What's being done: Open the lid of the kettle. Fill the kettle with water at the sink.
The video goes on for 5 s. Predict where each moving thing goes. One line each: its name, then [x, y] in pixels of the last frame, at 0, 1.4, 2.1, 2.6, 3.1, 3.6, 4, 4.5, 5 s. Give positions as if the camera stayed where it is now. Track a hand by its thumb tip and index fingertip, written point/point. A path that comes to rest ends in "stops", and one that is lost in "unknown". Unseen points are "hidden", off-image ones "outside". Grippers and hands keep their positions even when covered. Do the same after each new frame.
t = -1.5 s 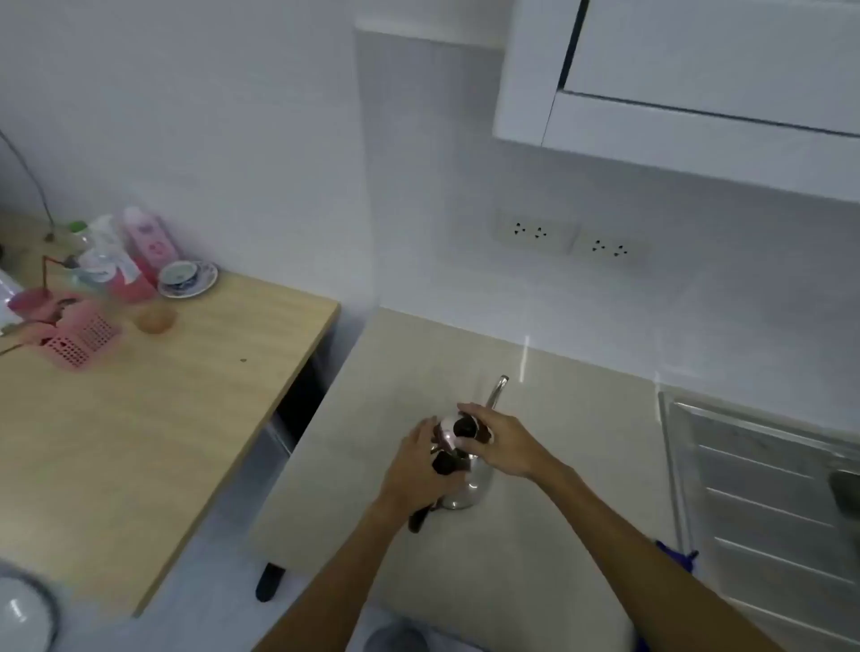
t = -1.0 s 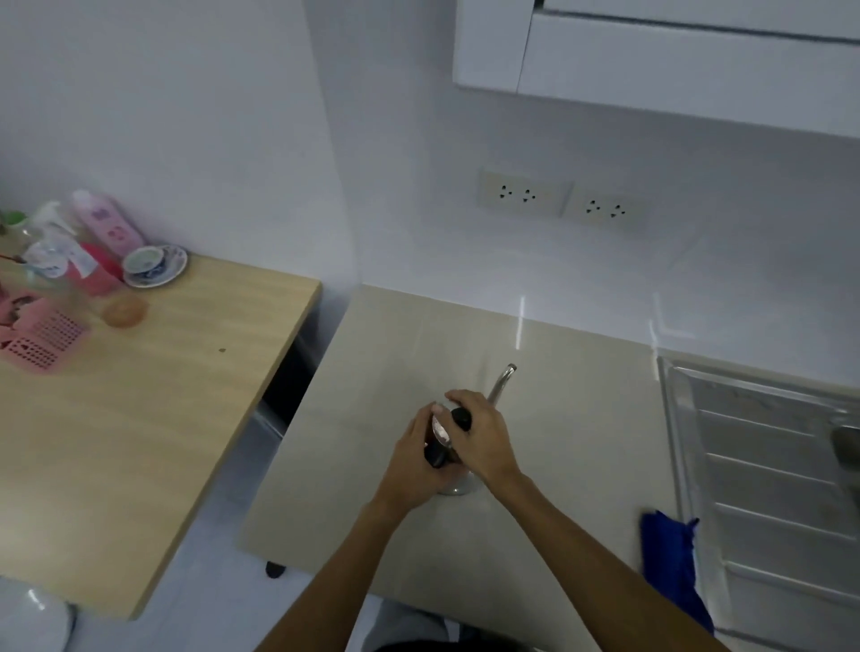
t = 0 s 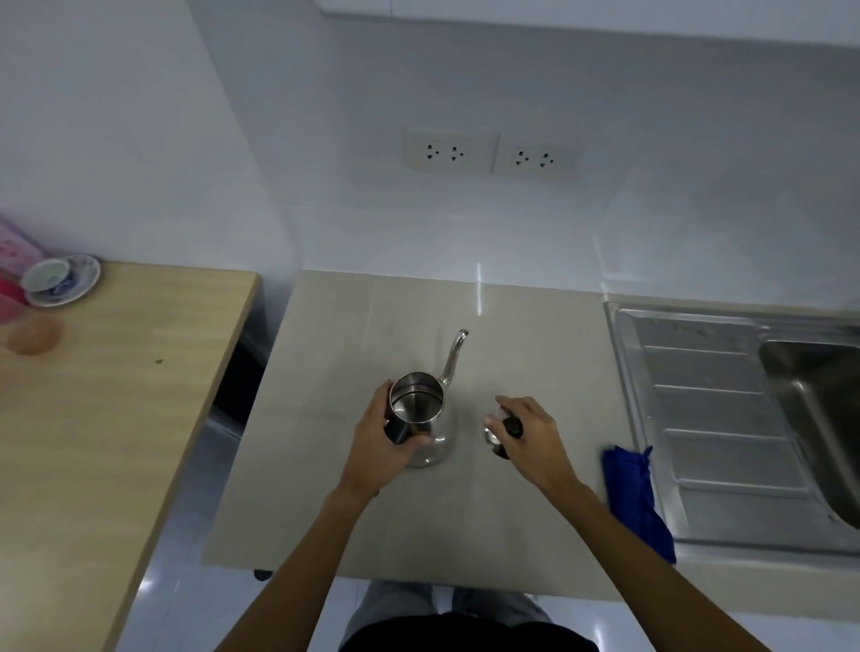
steel gooseneck kettle: [422, 423] [418, 417] [594, 460] outside outside outside outside outside outside
steel kettle lid with black knob: [505, 432] hidden hidden [542, 486] stops
left hand: [430, 440]/[415, 392] [387, 438]/[388, 467] [573, 470]/[556, 502] outside outside outside outside outside outside
right hand: [486, 421]/[498, 403] [446, 377]/[435, 393] [627, 426]/[589, 430] outside outside outside outside outside outside

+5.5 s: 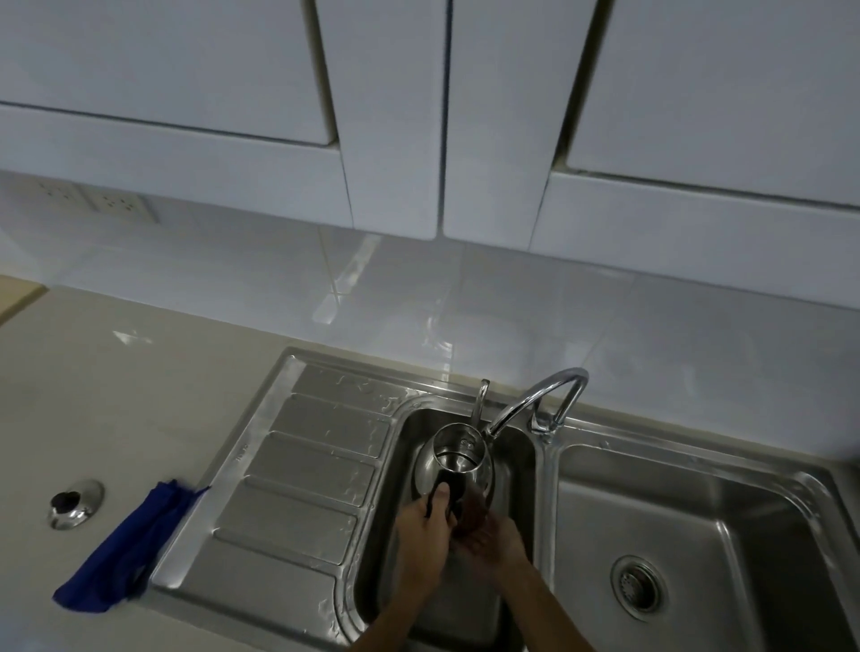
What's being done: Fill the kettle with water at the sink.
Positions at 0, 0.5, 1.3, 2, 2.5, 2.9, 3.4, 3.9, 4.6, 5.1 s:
steel gooseneck kettle: [457, 461] [462, 451] [469, 446] [471, 466] [467, 471] stops
left hand: [441, 489]/[456, 517] [447, 476]/[457, 500] [453, 474]/[465, 497] [457, 496]/[471, 525] [458, 500]/[470, 532] stops
right hand: [482, 516]/[461, 517] [484, 503]/[470, 503] [532, 434]/[527, 421] [504, 468]/[486, 484] [497, 472]/[481, 484] stops

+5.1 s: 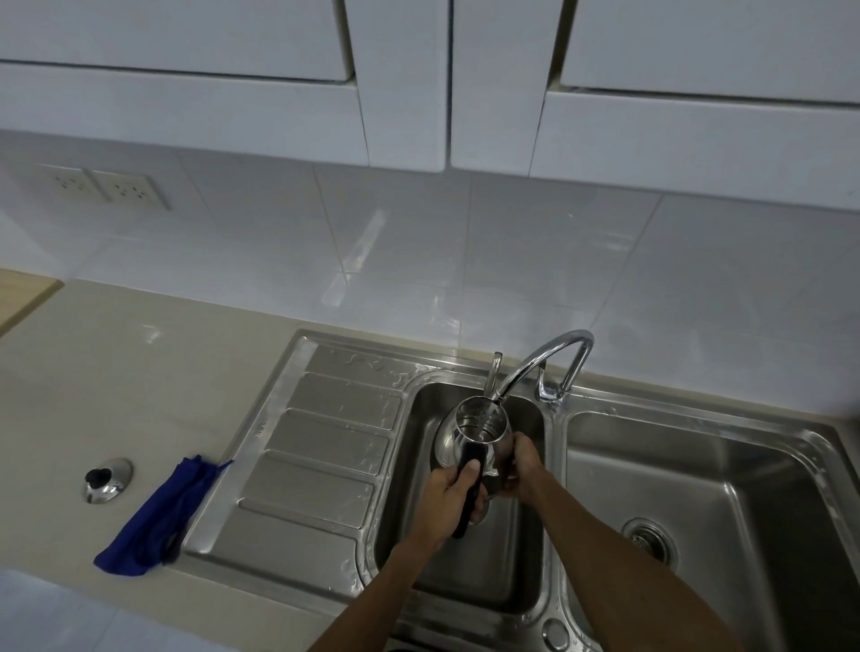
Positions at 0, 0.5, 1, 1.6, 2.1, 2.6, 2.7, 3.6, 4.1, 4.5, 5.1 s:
left hand: [473, 463]/[484, 492] [472, 462]/[483, 490] [475, 461]/[484, 490] [475, 463]/[484, 492] [474, 461]/[486, 490] [459, 452]/[483, 492] [458, 453]/[483, 488] [454, 449]/[471, 486] [446, 443]/[455, 482] [450, 442]/[460, 480] [447, 438]/[458, 474]

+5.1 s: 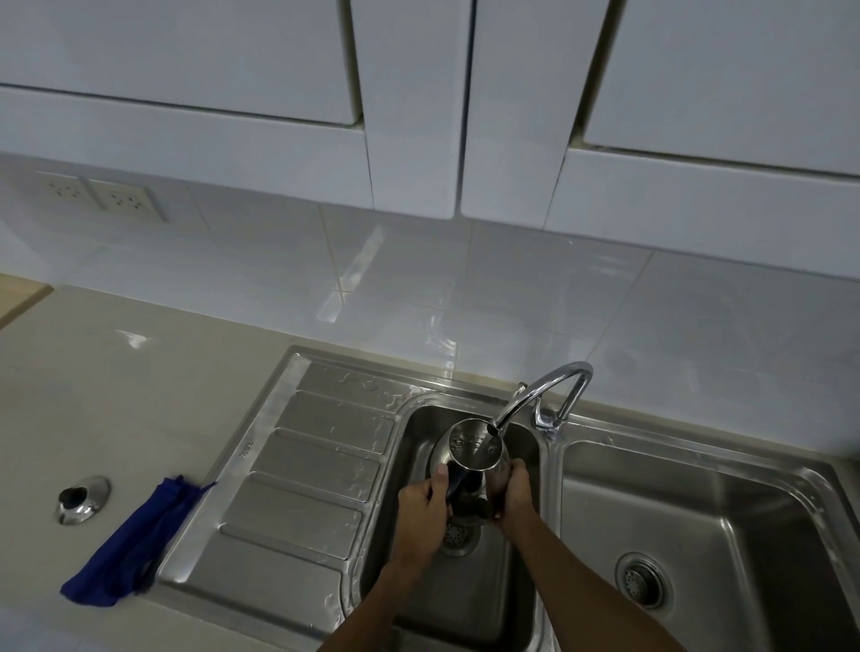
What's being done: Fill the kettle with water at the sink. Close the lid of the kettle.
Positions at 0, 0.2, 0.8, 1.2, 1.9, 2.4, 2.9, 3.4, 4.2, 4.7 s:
steel gooseneck kettle: [472, 464] [474, 464] [472, 458] [471, 458] [479, 466] [481, 483] [467, 553] [356, 593] [21, 497] outside
left hand: [441, 469]/[451, 509] [447, 470]/[455, 511] [445, 466]/[455, 505] [445, 465]/[455, 504] [452, 468]/[462, 511] [454, 482]/[464, 528] [431, 553]/[438, 603] [297, 589]/outside outside outside
right hand: [508, 460]/[483, 469] [509, 455]/[488, 467] [537, 412]/[533, 401] [527, 400]/[519, 396] [533, 420]/[532, 402] [532, 437]/[534, 429] [510, 503]/[476, 518] [431, 539]/[393, 540] [90, 445]/[90, 463] outside/[4, 411]

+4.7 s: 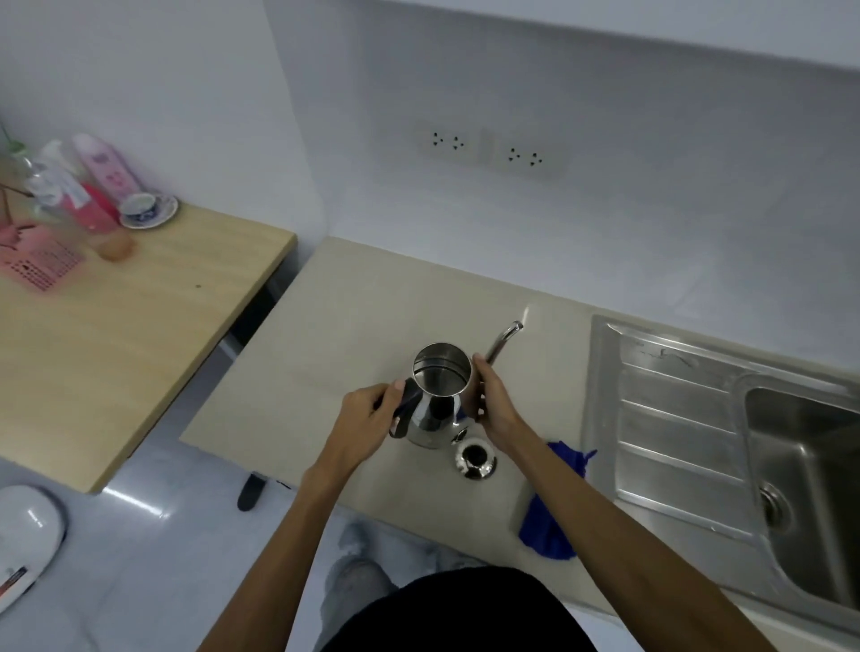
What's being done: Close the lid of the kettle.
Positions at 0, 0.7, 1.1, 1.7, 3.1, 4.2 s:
steel gooseneck kettle: [441, 391] [397, 371] [399, 371] [400, 370] [391, 376] [395, 377]
steel kettle lid with black knob: [474, 457] [474, 457] [474, 457] [476, 456] [403, 350] [403, 349]
left hand: [397, 378]/[387, 420] [362, 355]/[351, 386] [368, 356]/[355, 385] [385, 397]/[381, 343] [383, 389]/[388, 342] [386, 389]/[387, 345]
right hand: [471, 356]/[452, 371] [436, 350]/[429, 362] [435, 348]/[425, 363] [477, 465]/[479, 443] [393, 347]/[405, 336] [401, 351]/[407, 340]

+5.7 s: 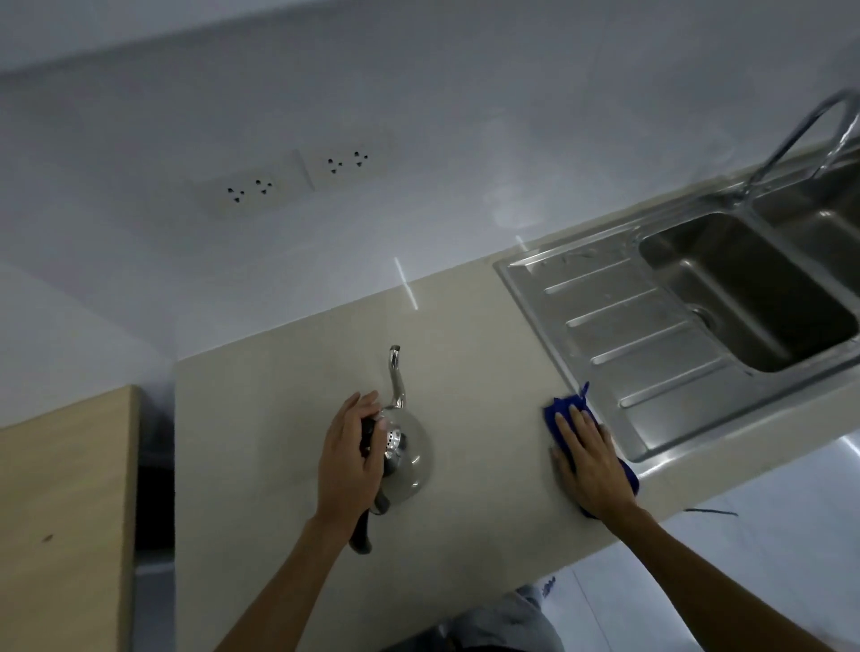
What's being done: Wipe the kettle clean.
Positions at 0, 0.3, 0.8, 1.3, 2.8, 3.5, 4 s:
blue cloth: [583, 437] [588, 454] [419, 437] [408, 433] [425, 460] [417, 444] [423, 459]
left hand: [380, 421]/[379, 403] [373, 420]/[382, 407] [376, 422]/[384, 403] [366, 425]/[360, 396] [362, 424]/[360, 389] stops
right hand: [560, 448]/[560, 418] [563, 488]/[567, 434] [434, 416]/[419, 404] [415, 416]/[398, 395] [440, 448]/[437, 427] [422, 406]/[402, 395] [432, 445]/[429, 420]

